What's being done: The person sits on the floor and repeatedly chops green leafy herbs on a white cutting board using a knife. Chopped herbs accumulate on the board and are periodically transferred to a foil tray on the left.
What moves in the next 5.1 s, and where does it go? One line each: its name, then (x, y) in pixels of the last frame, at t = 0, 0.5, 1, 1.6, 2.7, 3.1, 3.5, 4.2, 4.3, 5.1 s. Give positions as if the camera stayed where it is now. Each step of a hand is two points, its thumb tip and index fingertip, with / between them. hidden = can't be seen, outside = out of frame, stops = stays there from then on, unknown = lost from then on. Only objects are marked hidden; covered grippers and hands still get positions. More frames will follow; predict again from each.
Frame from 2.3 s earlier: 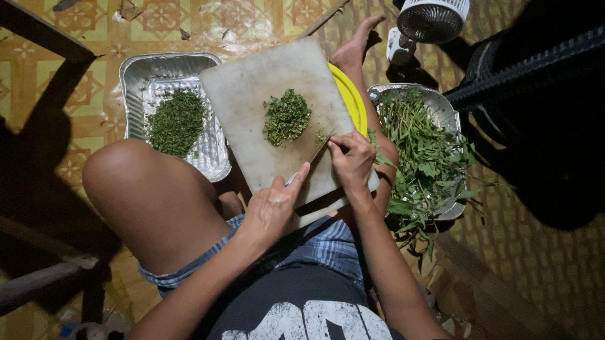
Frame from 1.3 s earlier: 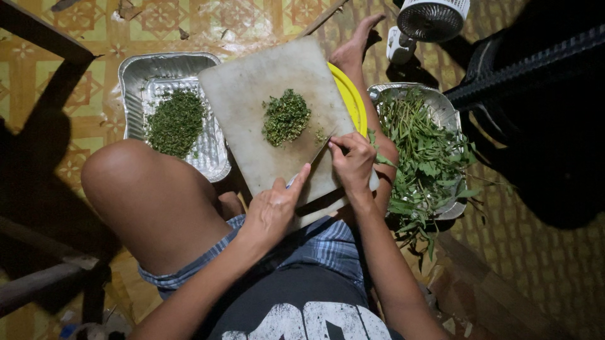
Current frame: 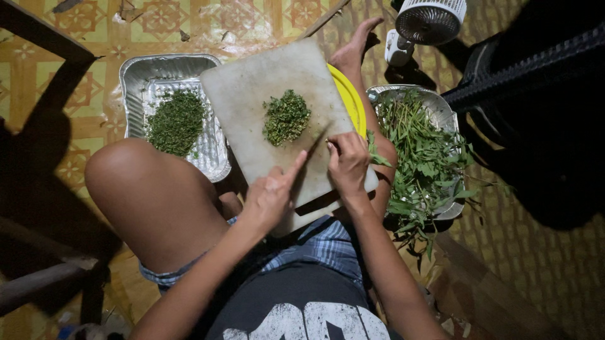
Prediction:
left hand: (285, 188)/(299, 151) (277, 200)/(290, 155) (281, 201)/(296, 159) (273, 198)/(295, 160) (277, 189)/(300, 153) (276, 192)/(299, 157) (285, 179)/(307, 147) (278, 189)/(300, 152) stops

